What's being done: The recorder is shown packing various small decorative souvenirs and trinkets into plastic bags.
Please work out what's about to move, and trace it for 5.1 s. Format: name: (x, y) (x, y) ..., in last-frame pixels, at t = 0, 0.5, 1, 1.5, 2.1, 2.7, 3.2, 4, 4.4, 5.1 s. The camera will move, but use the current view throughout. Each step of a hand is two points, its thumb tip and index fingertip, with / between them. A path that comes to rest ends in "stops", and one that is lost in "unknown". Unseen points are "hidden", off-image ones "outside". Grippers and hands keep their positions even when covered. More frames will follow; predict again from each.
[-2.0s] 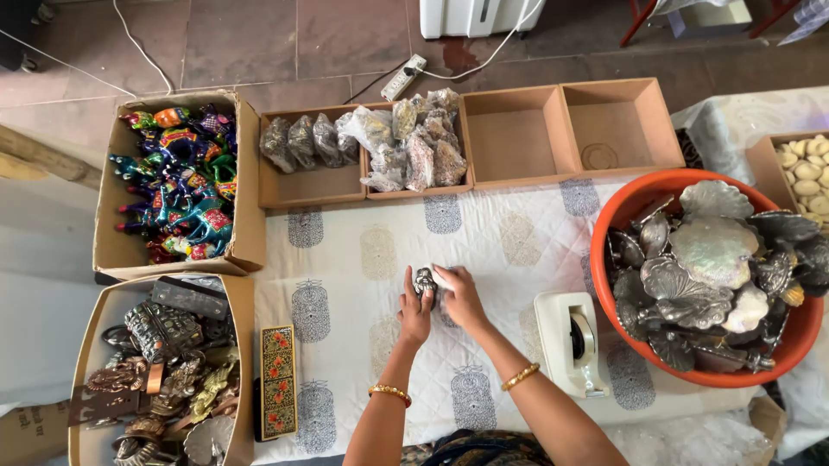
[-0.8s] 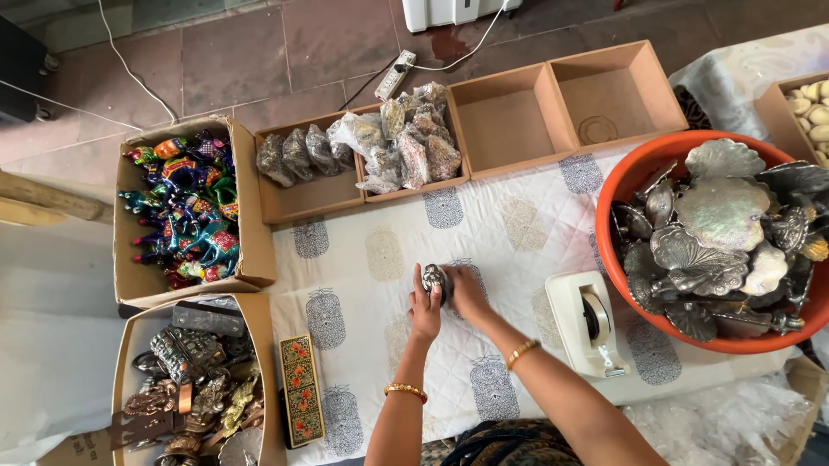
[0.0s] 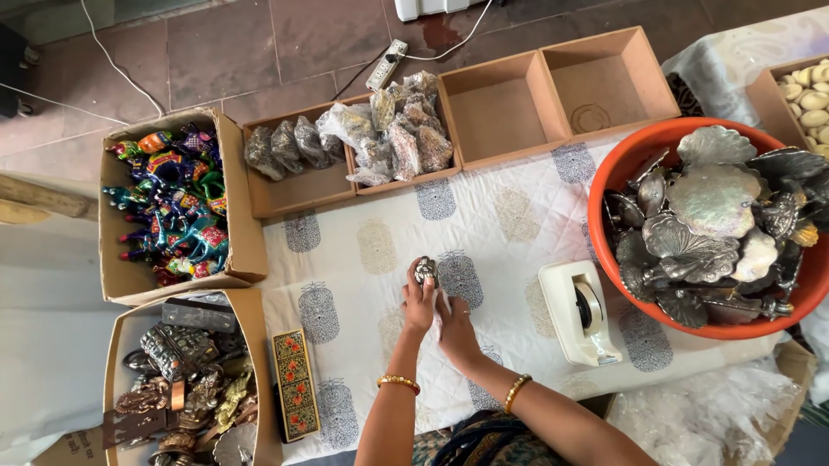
white wiping cloth: (442, 307) (441, 289) (451, 276) (455, 280) (445, 294) (443, 262) (446, 263) (447, 263) (446, 271) hidden
right hand: (441, 318)/(439, 289) (437, 297)/(439, 279) (451, 290)/(449, 274) (448, 291)/(452, 277) (449, 301)/(443, 281) (452, 266)/(437, 258) (448, 264)/(437, 259) (449, 268)/(441, 258) (444, 263)/(437, 257) (450, 273)/(436, 263)

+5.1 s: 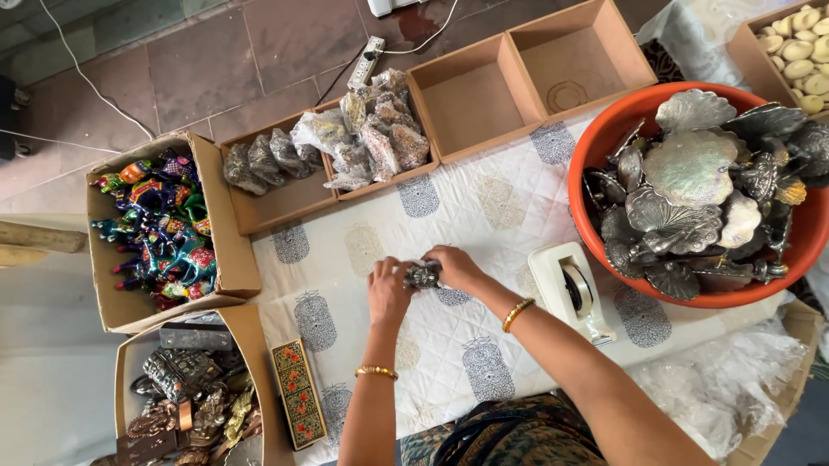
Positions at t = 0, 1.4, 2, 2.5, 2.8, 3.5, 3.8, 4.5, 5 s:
white wiping cloth: hidden hidden (413, 261) (448, 309) (437, 254) (438, 268) stops
left hand: (416, 290)/(411, 263) (434, 298)/(401, 261) (432, 300)/(397, 263) (425, 303)/(409, 257) (432, 306)/(381, 263) (420, 297)/(402, 277) stops
right hand: (440, 272)/(424, 263) (431, 272)/(427, 266) (426, 273)/(417, 261) (449, 308)/(441, 300) (444, 252)/(436, 239) (445, 267)/(431, 264) stops

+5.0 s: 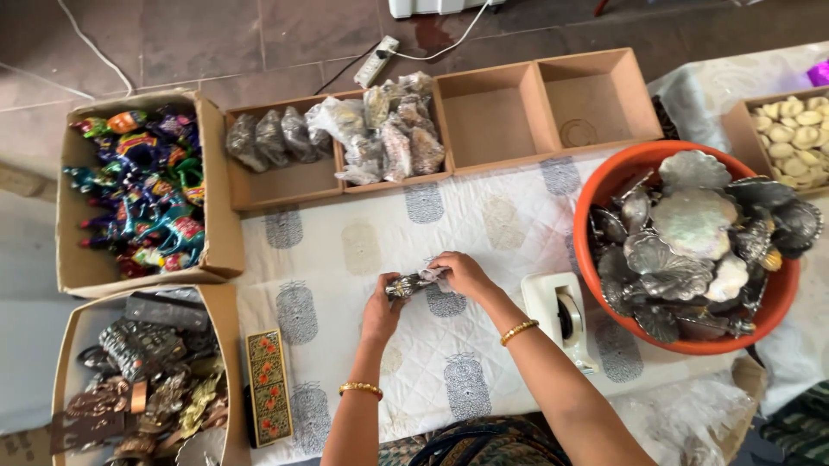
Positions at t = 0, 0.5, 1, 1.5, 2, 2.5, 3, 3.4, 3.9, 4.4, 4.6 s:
small silver metal figurine: (405, 286) (401, 287) (408, 286) (391, 282) stops
white wiping cloth: (434, 274) (405, 267) (463, 279) (415, 269) (413, 272) (417, 280) (424, 281) (407, 283) (409, 278) (402, 273) (425, 277)
left hand: (408, 299)/(394, 276) (407, 297)/(393, 276) (418, 301)/(397, 273) (401, 281)/(388, 275) (395, 282)/(389, 279) (399, 285)/(393, 282) stops
right hand: (444, 272)/(429, 268) (421, 269)/(403, 262) (462, 285)/(466, 271) (424, 281)/(417, 269) (419, 274)/(416, 267) (421, 281)/(415, 272) (423, 272)/(415, 270) (407, 274)/(405, 268) (409, 276)/(403, 272) (408, 273)/(401, 274) (421, 271)/(413, 270)

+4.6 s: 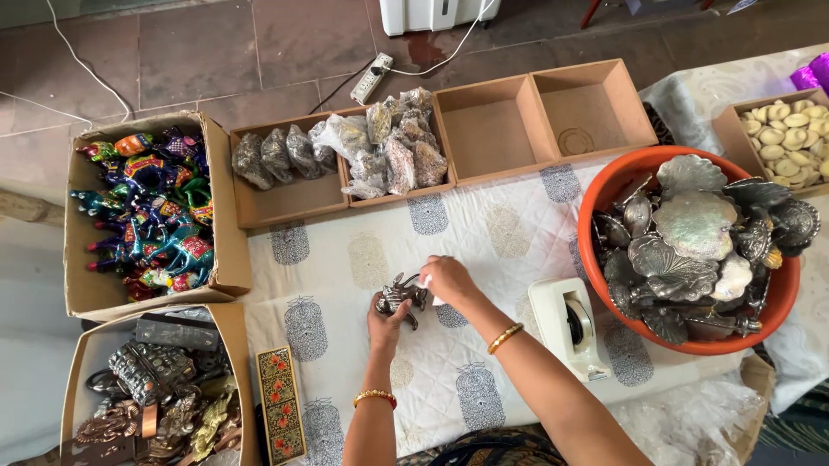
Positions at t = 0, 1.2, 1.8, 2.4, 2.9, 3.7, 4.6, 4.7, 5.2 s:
small silver metal figurine: (400, 296) (405, 296) (408, 296) (409, 299) (409, 299) (407, 301) (421, 297) (420, 299) (437, 307)
white wiping cloth: (431, 289) (430, 298) (437, 310) (447, 295) (428, 289) (421, 290) (462, 306) (447, 298) (454, 293)
left hand: (410, 302)/(397, 295) (388, 295)/(392, 289) (392, 295)/(397, 291) (401, 295)/(400, 294) (403, 296)/(399, 292) (404, 297)/(402, 296) (432, 297)/(411, 297) (437, 300)/(410, 292) (445, 323)/(434, 284)
right hand: (428, 283)/(419, 282) (442, 297)/(426, 286) (445, 312)/(430, 306) (456, 297)/(437, 285) (431, 285)/(421, 282) (430, 290)/(412, 281) (461, 311)/(462, 289) (451, 311)/(447, 284) (460, 307)/(451, 285)

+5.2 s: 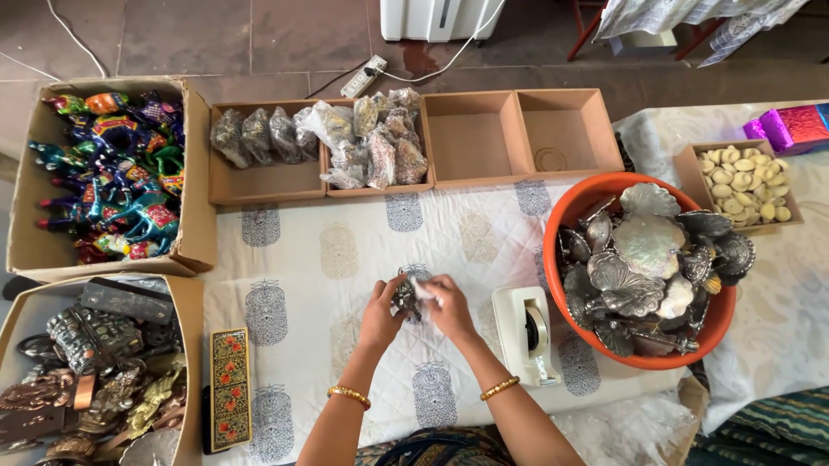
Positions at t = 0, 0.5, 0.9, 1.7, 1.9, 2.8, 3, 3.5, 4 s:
small silver metal figurine: (404, 298) (410, 303) (413, 297) (409, 289) (411, 293) (426, 308) (405, 295) (401, 288) (399, 290)
white wiping cloth: (421, 286) (425, 301) (440, 297) (422, 313) (439, 305) (438, 315) (422, 302) (388, 314) (409, 324)
left hand: (409, 314)/(403, 275) (411, 316)/(415, 281) (416, 320)/(403, 264) (404, 307)/(393, 302) (404, 308)/(393, 303) (412, 330)/(419, 291) (395, 318)/(393, 282) (393, 318)/(389, 284) (388, 322)/(389, 281)
right hand: (426, 301)/(419, 279) (427, 317)/(423, 290) (451, 304)/(442, 284) (436, 319)/(426, 308) (445, 317)/(441, 303) (431, 320)/(441, 302) (424, 305)/(433, 289) (397, 322)/(388, 307) (413, 325)/(408, 311)

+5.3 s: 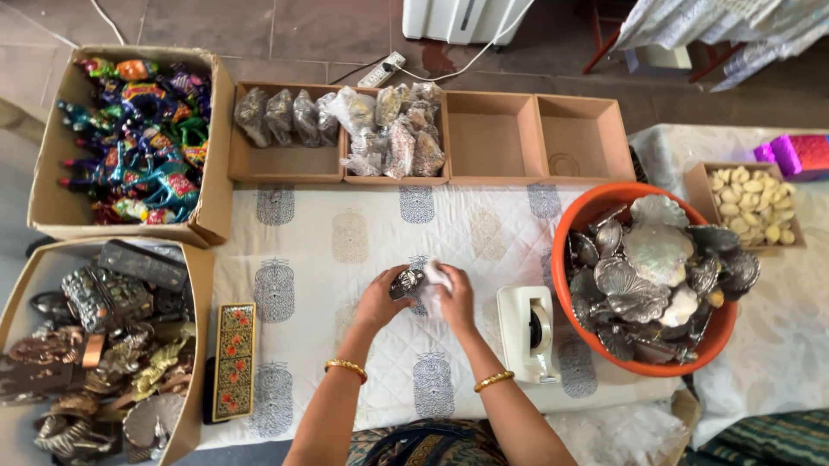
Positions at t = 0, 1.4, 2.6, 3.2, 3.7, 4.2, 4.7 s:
small silver metal figurine: (408, 282) (379, 297) (374, 294) (374, 294) (382, 290) (377, 287) (403, 287)
white wiping cloth: (435, 281) (400, 287) hidden hidden (434, 285) (429, 290) (424, 295)
left hand: (414, 305)/(407, 267) (384, 292)/(376, 279) (374, 284)/(364, 278) (376, 282)/(364, 276) (385, 283)/(374, 279) (382, 281)/(372, 277) (414, 299)/(402, 278)
right hand: (439, 283)/(438, 265) (399, 281)/(392, 278) (395, 294)/(396, 294) (398, 293)/(398, 289) (435, 281)/(437, 273) (397, 299)/(394, 294) (428, 292)/(422, 278)

